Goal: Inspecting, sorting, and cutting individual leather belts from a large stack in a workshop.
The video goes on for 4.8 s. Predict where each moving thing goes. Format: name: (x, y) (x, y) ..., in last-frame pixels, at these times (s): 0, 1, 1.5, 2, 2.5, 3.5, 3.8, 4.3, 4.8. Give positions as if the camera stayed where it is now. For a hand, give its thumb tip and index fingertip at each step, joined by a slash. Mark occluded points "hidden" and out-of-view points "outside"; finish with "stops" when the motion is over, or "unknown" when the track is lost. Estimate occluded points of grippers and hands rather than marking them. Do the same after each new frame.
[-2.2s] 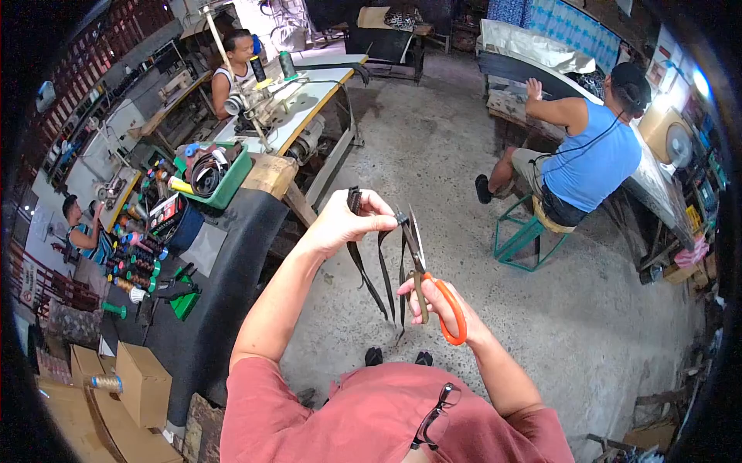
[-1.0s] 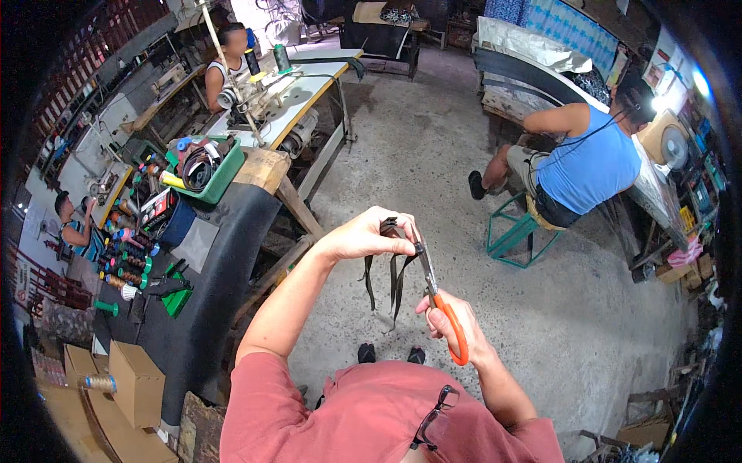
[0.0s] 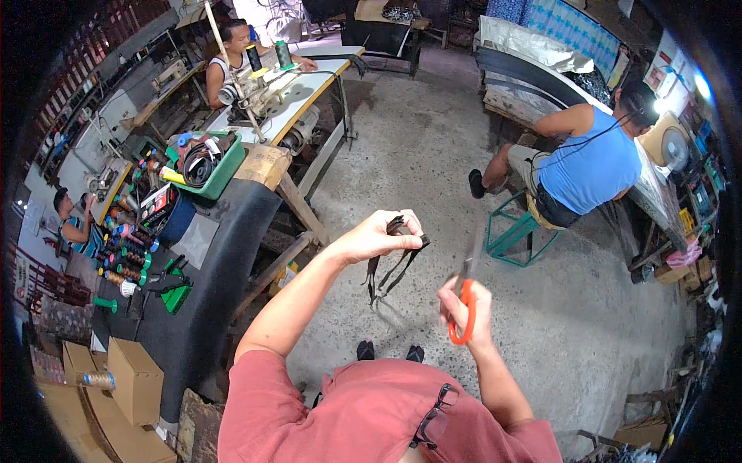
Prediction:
orange-handled scissors: (467, 287) (454, 248) (453, 255) (471, 218) (501, 211) (635, 399) outside hidden hidden
bundle of black leather belts: (392, 257) (415, 268) (419, 253) (415, 265) (414, 270) (563, 311) (586, 360) (589, 445) outside
left hand: (421, 248)/(416, 246) (397, 224)/(440, 232) (382, 230)/(441, 238) (385, 198)/(450, 197) (454, 213)/(467, 200) (468, 245)/(435, 246) (493, 263)/(461, 259) (571, 325)/(547, 319) (592, 368)/(587, 361)
right hand: (435, 295)/(447, 300) (426, 250)/(443, 248) (423, 259)/(437, 253) (431, 227)/(450, 221) (458, 218)/(477, 219) (635, 365)/(632, 378) (640, 428)/(635, 441) unknown

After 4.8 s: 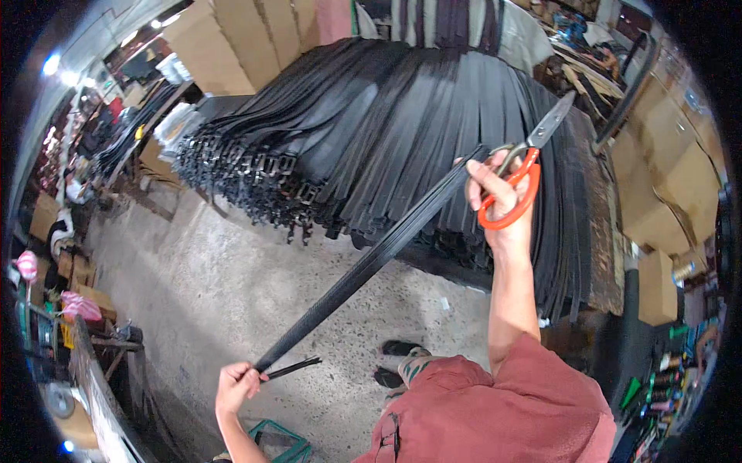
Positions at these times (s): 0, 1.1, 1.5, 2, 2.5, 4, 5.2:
orange-handled scissors: (524, 160) (674, 239) (608, 162) (610, 210) (636, 278) (615, 269) (576, 291)
bundle of black leather belts: (348, 284) (484, 69) (417, 30) (462, 124) (497, 200) (510, 210) (510, 210)
left hand: (256, 372)/(262, 381) outside/(411, 3) outside (424, 66)/(412, 68) (493, 172)/(483, 173) (478, 172)/(486, 158) (493, 172)/(498, 160)
right hand: (476, 165)/(495, 163) (665, 219)/(663, 217) (597, 146)/(597, 149) (600, 195)/(604, 202) (627, 260)/(631, 269) (610, 255)/(604, 267) (565, 284)/(568, 288)

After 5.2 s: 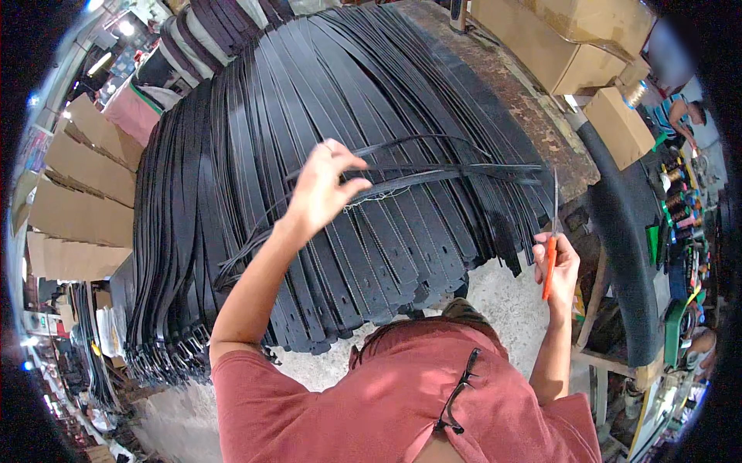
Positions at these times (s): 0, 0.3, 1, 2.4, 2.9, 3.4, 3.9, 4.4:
orange-handled scissors: (552, 241) (545, 244) (517, 260) (452, 225) (449, 223) (446, 223) stops
left hand: (366, 187)/(361, 167) (401, 205)/(397, 183) (414, 189)/(411, 185) (407, 165)/(408, 168) stops
right hand: (534, 244)/(539, 241) (524, 252)/(531, 248) (501, 262)/(510, 265) (463, 206)/(435, 256) (462, 205)/(443, 255) (466, 203)/(441, 255) (468, 201)/(435, 249) (467, 201)/(448, 249)

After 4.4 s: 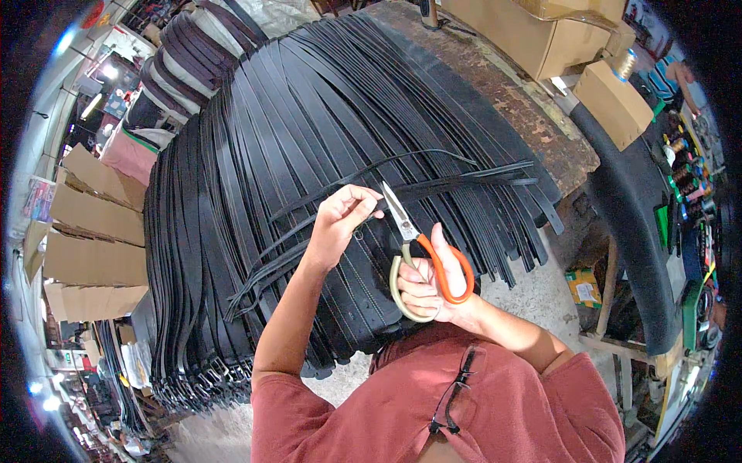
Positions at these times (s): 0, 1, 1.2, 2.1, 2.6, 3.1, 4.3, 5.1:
orange-handled scissors: (417, 249) (512, 225) (507, 227) (478, 207) (517, 193) (626, 156) (485, 271) (414, 293)
black stitched leather belt: hidden (366, 270) (361, 271) (357, 267) (348, 239) (254, 237) (386, 224) (379, 217)
left hand: (372, 201)/(379, 199) (460, 323)/(464, 315) (448, 321)/(461, 311) (333, 281)/(325, 268) (277, 283)/(258, 282) (138, 275)/(138, 283) (391, 238)/(372, 224) (375, 211)/(372, 220)
right hand: (443, 223)/(424, 277) (480, 239)/(490, 239) (471, 243)/(486, 242) (448, 216)/(467, 223) (489, 171)/(500, 186) (590, 120)/(601, 131) (509, 259)/(461, 297) (430, 278)/(400, 332)

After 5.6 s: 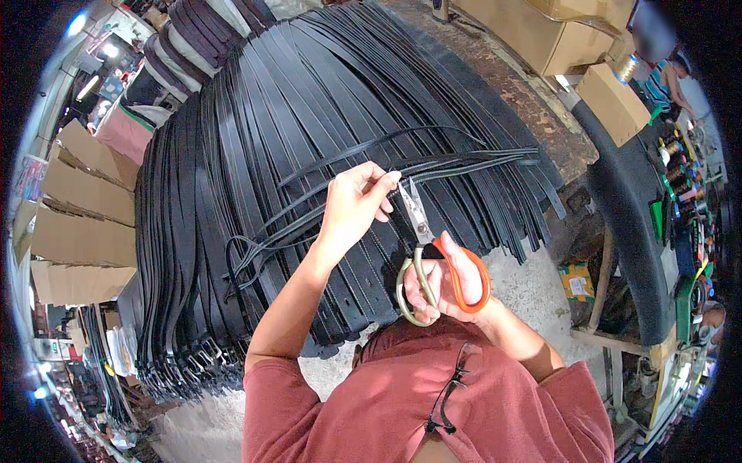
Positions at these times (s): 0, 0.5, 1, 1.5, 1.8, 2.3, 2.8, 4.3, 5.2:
orange-handled scissors: (429, 251) (427, 242) (428, 248) (436, 251) (423, 259) (419, 256) (418, 250) (499, 198) (494, 154)
black stitched leather belt: (397, 183) (398, 178) (398, 181) (394, 181) (390, 183) (390, 183) (391, 183) (333, 230) (333, 230)
left hand: (395, 177)/(392, 185) (397, 175)/(397, 183) (394, 179)/(395, 188) (386, 174)/(389, 180) (388, 167)/(391, 175) (390, 169)/(394, 182) (391, 171)/(394, 186) (195, 352)/(201, 360) (234, 306)/(224, 282)
right hand: (452, 228)/(414, 291) (451, 221)/(418, 282) (448, 232)/(427, 284) (454, 235)/(429, 287) (443, 241)/(417, 298) (437, 234)/(411, 295) (438, 228)/(412, 288) (528, 180)/(489, 219) (469, 160)/(482, 168)

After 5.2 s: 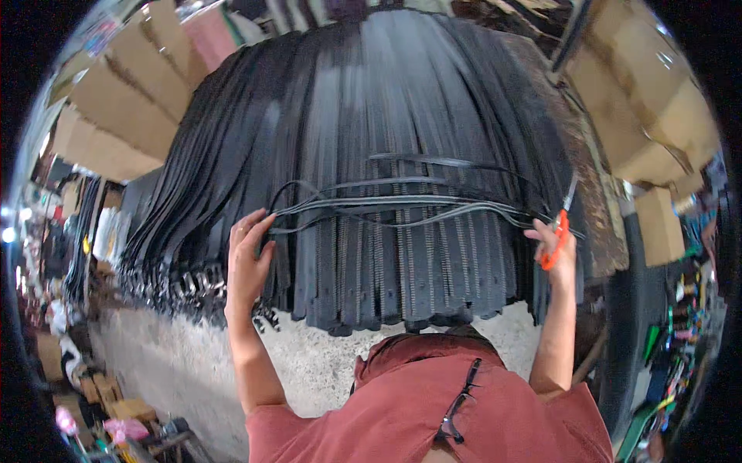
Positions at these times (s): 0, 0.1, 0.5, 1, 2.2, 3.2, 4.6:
orange-handled scissors: (560, 226) (559, 223) (547, 226) (540, 222) (546, 287) (503, 306) (462, 303)
black stitched leather belt: (408, 223) (408, 223) (420, 226) (412, 225) (462, 223) (454, 231) (459, 228)
left hand: (268, 247)/(272, 219) (290, 227)/(304, 194) (311, 198)/(316, 191) (276, 180)/(283, 167) (466, 216)/(456, 218) (450, 227)/(459, 223) (446, 229)/(451, 223)
right hand: (539, 221)/(544, 233) (535, 221)/(543, 234) (525, 224)/(532, 234) (517, 223)/(527, 232) (544, 285)/(522, 298) (525, 304)/(480, 338) (486, 292)/(441, 336)

